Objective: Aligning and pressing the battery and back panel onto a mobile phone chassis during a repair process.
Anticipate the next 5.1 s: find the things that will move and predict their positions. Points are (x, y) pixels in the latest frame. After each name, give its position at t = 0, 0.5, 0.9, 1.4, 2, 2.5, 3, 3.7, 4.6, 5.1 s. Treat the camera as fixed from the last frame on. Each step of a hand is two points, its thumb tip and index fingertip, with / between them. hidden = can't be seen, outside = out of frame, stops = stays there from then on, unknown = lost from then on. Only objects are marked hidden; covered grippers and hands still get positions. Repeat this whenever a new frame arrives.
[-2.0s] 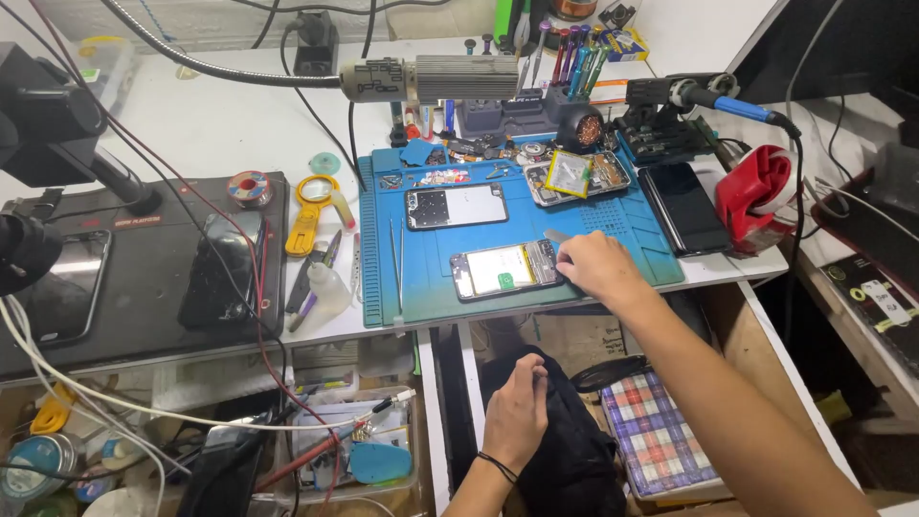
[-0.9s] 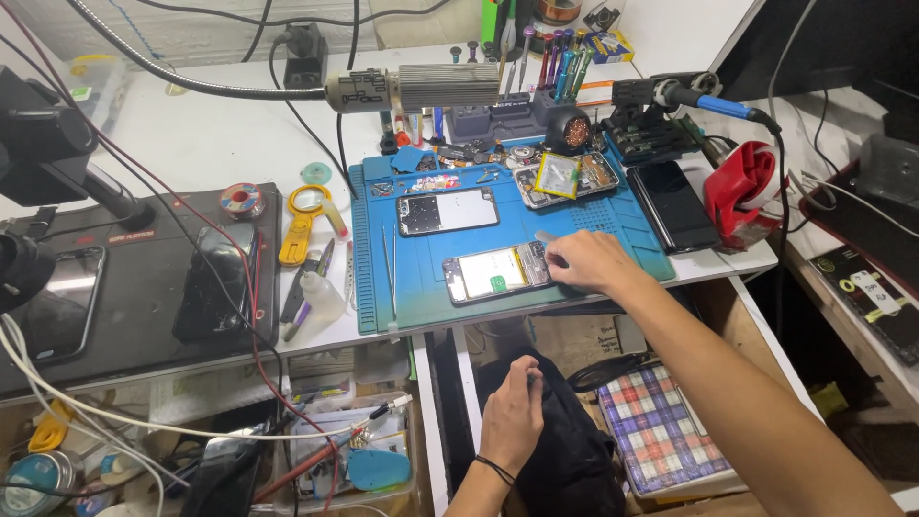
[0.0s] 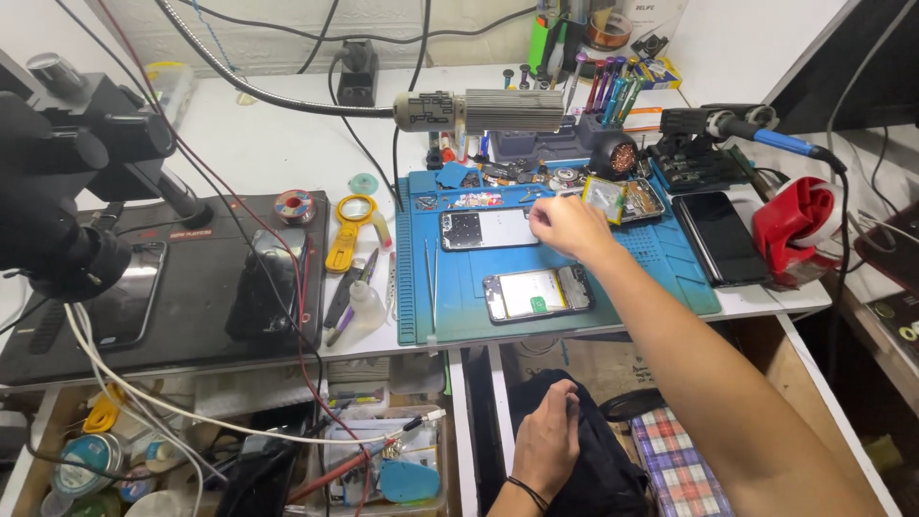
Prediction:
small precision screwdriver: (570, 397) (568, 397) (567, 397) (530, 349) (572, 284) (593, 270) (594, 269) (596, 267) hidden hidden
left hand: (575, 406)/(574, 391) (574, 403)/(572, 392) (574, 404)/(572, 389) (535, 352)/(524, 341) (577, 279)/(581, 257) (598, 271)/(594, 261) (592, 265)/(583, 254) (591, 281)/(605, 258) (592, 269)/(581, 252) (586, 269)/(577, 251)
right hand: (542, 221)/(537, 230) (542, 190)/(528, 197) (607, 273)/(593, 295) (572, 349)/(587, 304) (570, 353)/(569, 308) (574, 350)/(572, 305) (571, 353)/(570, 307) (567, 350)/(566, 315) stops

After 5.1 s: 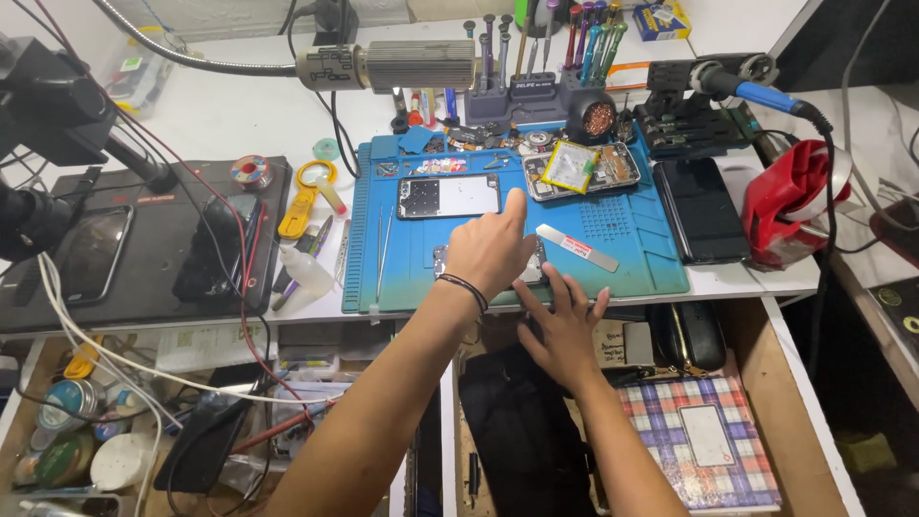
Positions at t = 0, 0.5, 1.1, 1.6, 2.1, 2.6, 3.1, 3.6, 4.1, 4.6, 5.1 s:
small precision screwdriver: hidden (527, 239) (502, 234) (502, 288) (493, 369) (493, 365) (494, 362) (494, 358) (486, 273) (526, 238) (542, 235)
left hand: (531, 240)/(519, 222) (532, 248)/(531, 224) (511, 243)/(509, 226) (506, 284)/(497, 268) (498, 368)/(502, 356) (496, 373)/(504, 358) (494, 371)/(501, 349) (500, 366)/(500, 349) (498, 272)/(480, 253) (537, 237)/(536, 213) (544, 233)/(547, 209)
right hand: (523, 326)/(514, 285) (522, 325)/(516, 286) (521, 320)/(524, 282) (528, 310)/(529, 305) (549, 308)/(550, 320) (504, 249)/(507, 248) (479, 170)/(471, 155) (537, 302)/(552, 260) (530, 307)/(527, 279) stops

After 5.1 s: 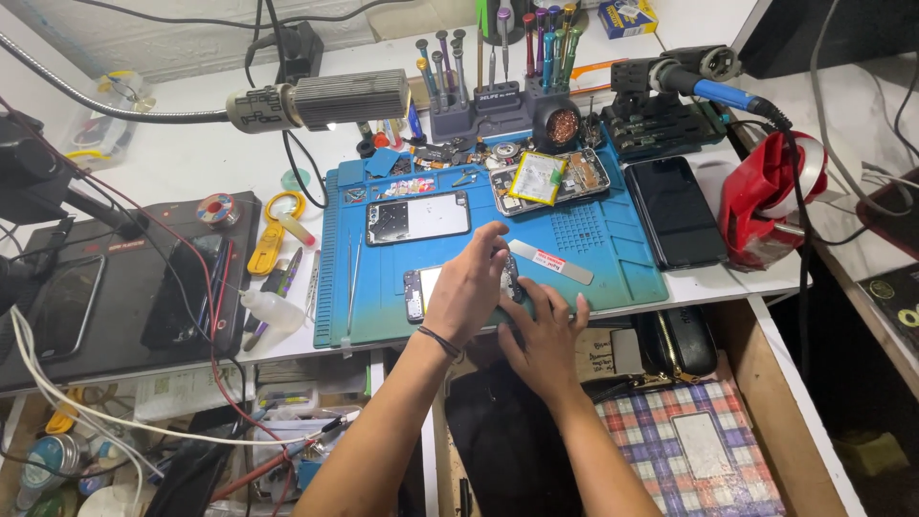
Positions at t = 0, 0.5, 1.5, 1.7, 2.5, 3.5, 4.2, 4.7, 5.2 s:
small precision screwdriver: (501, 256) (465, 239) (505, 240) hidden hidden hidden hidden hidden hidden
left hand: (503, 253)/(504, 229) (469, 239)/(470, 217) (497, 258)/(508, 237) (491, 227)/(480, 215) (510, 220)/(483, 220) (489, 241)/(474, 216) (491, 236)/(478, 214) (495, 246)/(481, 216) (478, 233)/(483, 213)
right hand: (499, 325)/(499, 299) (500, 325)/(496, 297) (500, 326)/(496, 296) (500, 326)/(496, 298) (502, 325)/(486, 303) (501, 329)/(534, 275) stops

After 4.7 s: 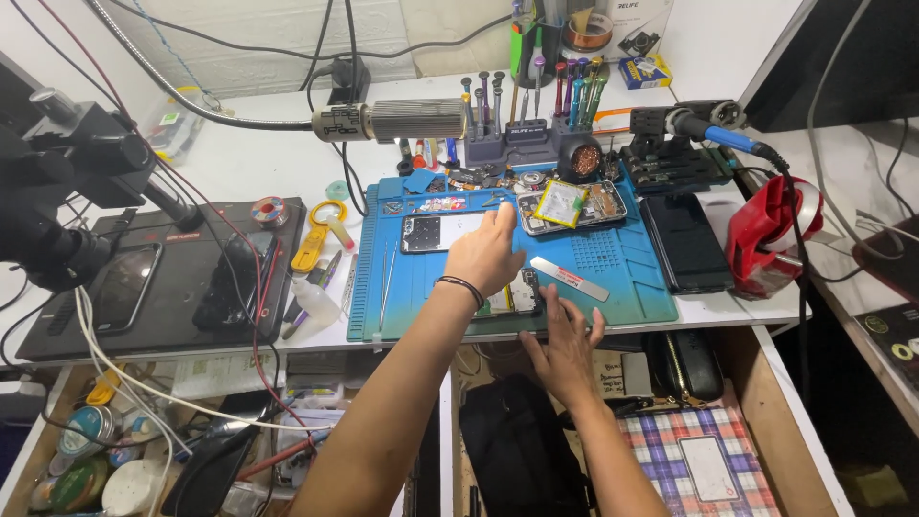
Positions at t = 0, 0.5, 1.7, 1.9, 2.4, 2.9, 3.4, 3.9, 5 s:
small precision screwdriver: hidden hidden (493, 269) (489, 251) (479, 381) (506, 378) (502, 375) (464, 367) (526, 247)
left hand: (521, 257)/(510, 228) (507, 244)/(513, 226) (499, 271)/(496, 254) (498, 257)/(499, 241) (491, 383)/(483, 368) (506, 386)/(505, 369) (508, 385)/(504, 367) (483, 361)/(470, 351) (538, 253)/(531, 233)
right hand: (520, 336)/(551, 286) (520, 336)/(549, 287) (528, 324)/(530, 332) (526, 324)/(524, 331) (542, 321)/(529, 314) (484, 258)/(476, 249) (523, 257)/(518, 227) (530, 326)/(522, 299) (511, 335)/(523, 301)

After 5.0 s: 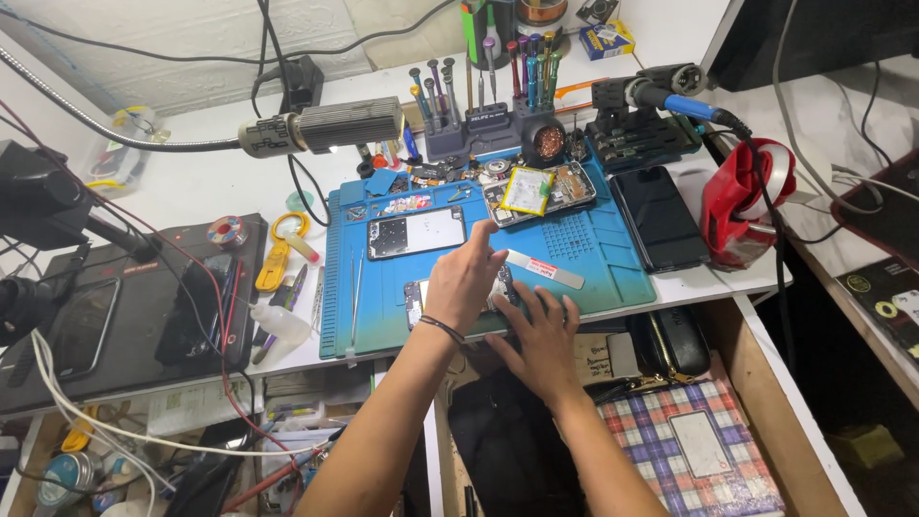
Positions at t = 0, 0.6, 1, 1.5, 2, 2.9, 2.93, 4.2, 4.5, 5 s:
left hand: (505, 252)/(495, 232) (492, 267)/(503, 253) (511, 252)/(498, 235) (506, 249)/(493, 235) (506, 259)/(503, 245) (518, 260)/(499, 242) (517, 260)/(499, 241) (513, 265)/(500, 238) (503, 262)/(512, 243) (492, 264)/(494, 240)
right hand: (489, 337)/(497, 300) (486, 336)/(507, 288) (488, 339)/(536, 279) (488, 338)/(536, 279) (486, 338)/(534, 277) (485, 338)/(531, 277) (486, 338)/(532, 277) (488, 336)/(532, 276) (488, 336)/(531, 277) (496, 327)/(518, 288)

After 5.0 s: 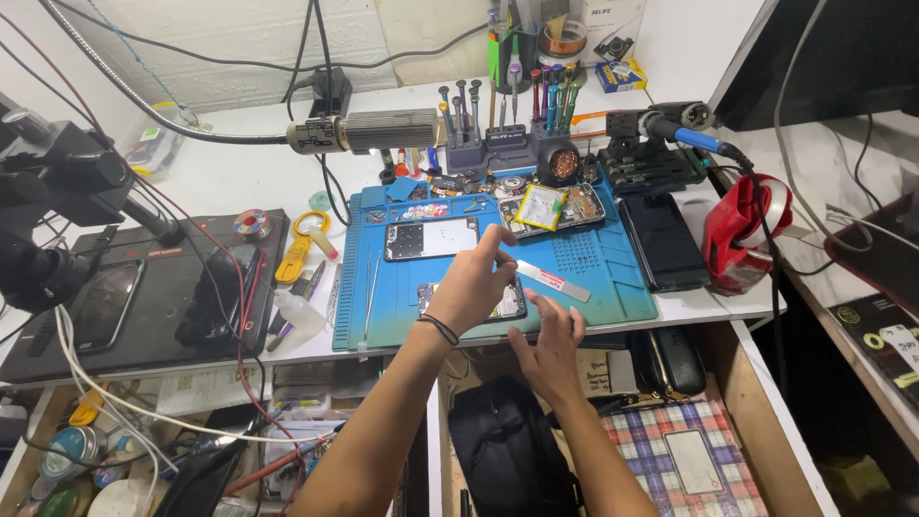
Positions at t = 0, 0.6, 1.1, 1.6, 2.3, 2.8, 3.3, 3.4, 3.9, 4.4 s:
small precision screwdriver: (504, 260) (487, 265) (463, 356) (489, 376) (484, 367) (470, 385) (499, 276) (501, 270) (495, 253) (514, 252)
left hand: (509, 268)/(513, 245) (498, 272)/(499, 249) (476, 353)/(460, 339) (493, 381)/(491, 369) (493, 382)/(488, 366) (484, 379)/(474, 363) (511, 274)/(506, 254) (512, 267)/(509, 247) (500, 254)/(500, 234) (506, 259)/(515, 248)
right hand: (507, 331)/(530, 295) (524, 322)/(524, 326) (524, 325)/(522, 327) (503, 313)/(505, 310) (490, 248)/(483, 232) (511, 336)/(510, 300) (496, 345)/(509, 301) stops

